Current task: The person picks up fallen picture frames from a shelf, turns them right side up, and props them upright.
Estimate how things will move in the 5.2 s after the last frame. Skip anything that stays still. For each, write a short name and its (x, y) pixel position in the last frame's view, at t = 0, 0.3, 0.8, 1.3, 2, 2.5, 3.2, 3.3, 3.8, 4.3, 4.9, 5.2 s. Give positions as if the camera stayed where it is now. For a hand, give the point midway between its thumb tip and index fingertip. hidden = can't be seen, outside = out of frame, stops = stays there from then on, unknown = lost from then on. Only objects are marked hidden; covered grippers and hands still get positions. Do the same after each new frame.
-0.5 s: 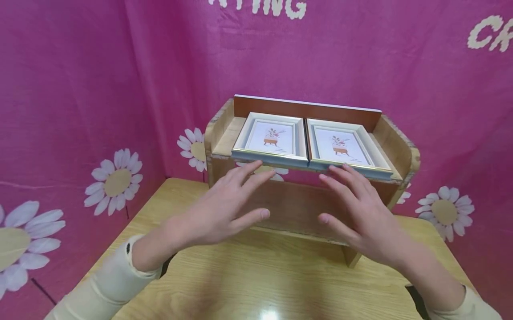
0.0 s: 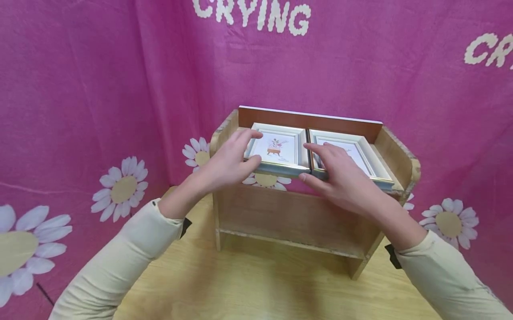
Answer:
cream and blue picture frame: (275, 148) (275, 148) (275, 147) (276, 141) (274, 130) (272, 127) (273, 121) (274, 119) (276, 116) stops
left hand: (263, 147) (259, 141) (259, 140) (256, 143) (254, 144) (254, 144) (243, 129) (244, 128) (245, 128) (244, 131) stops
right hand: (303, 161) (299, 157) (301, 156) (304, 151) (311, 134) (306, 129) (308, 122) (309, 121) (311, 119) (311, 120) (311, 117) (308, 116)

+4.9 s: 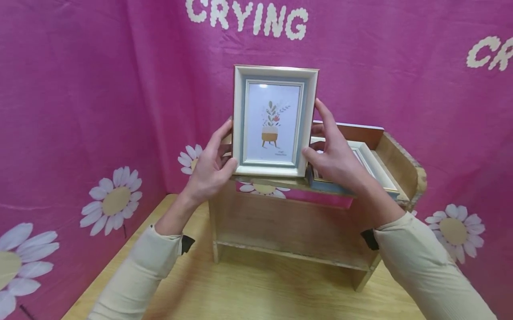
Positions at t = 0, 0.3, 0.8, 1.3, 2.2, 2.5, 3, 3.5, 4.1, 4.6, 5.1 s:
cream and blue picture frame: (273, 122) (272, 122) (267, 122) (265, 122) (259, 122) (259, 122) (260, 122) (264, 123) (267, 122) (267, 123) (263, 126)
left hand: (240, 140) (240, 141) (240, 142) (239, 143) (244, 150) (246, 151) (250, 154) (256, 155) (261, 155) (262, 155) (253, 156)
right hand: (310, 124) (307, 123) (302, 125) (299, 127) (292, 134) (291, 134) (290, 134) (290, 134) (293, 132) (275, 89) (249, 96)

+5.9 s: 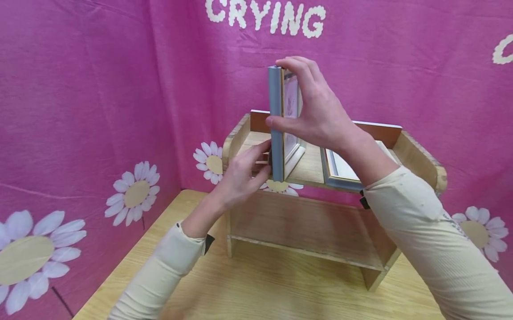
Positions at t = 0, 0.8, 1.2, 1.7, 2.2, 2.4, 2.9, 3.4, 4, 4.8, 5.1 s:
left hand: (275, 154) (269, 154) (269, 155) (273, 148) (271, 148) (270, 147) (268, 144) (265, 140) (261, 138) (283, 145) (283, 141)
right hand: (275, 97) (274, 98) (280, 99) (284, 97) (280, 97) (279, 97) (276, 96) (272, 94) (267, 92) (266, 82) (271, 76)

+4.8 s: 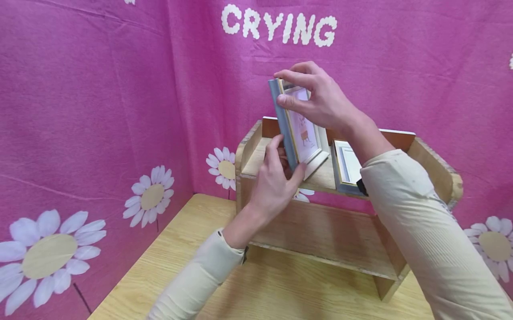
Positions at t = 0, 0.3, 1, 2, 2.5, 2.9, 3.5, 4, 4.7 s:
left hand: (295, 151) (295, 147) (289, 145) (281, 144) (276, 144) (272, 145) (270, 145) (268, 144) (266, 139)
right hand: (279, 90) (284, 84) (284, 82) (294, 80) (294, 79) (308, 80) (313, 79) (316, 79) (320, 81)

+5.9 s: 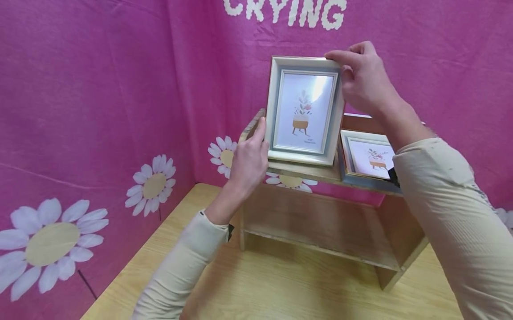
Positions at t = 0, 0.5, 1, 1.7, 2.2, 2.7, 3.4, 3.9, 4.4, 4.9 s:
cream and blue picture frame: (375, 160) (375, 160) (375, 160) (375, 160) (375, 160) (392, 163) (395, 161) (404, 154) (410, 146) (414, 135)
left hand: (268, 130) (269, 132) (272, 139) (335, 150) (354, 156) (352, 158) (355, 159) (355, 161) (356, 156) (358, 152)
right hand: (334, 67) (336, 68) (360, 64) (413, 103) (414, 153) (421, 165) (426, 168) (435, 168) (440, 167) (445, 158)

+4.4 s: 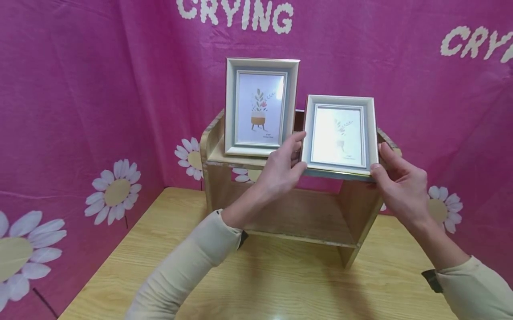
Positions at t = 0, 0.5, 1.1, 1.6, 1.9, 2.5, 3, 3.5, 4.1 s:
cream and blue picture frame: (339, 135) (341, 126) (338, 122) (341, 120) (342, 119) (342, 118) (344, 118) (347, 119) (348, 120)
right hand: (373, 153) (376, 145) (371, 144) (372, 143) stops

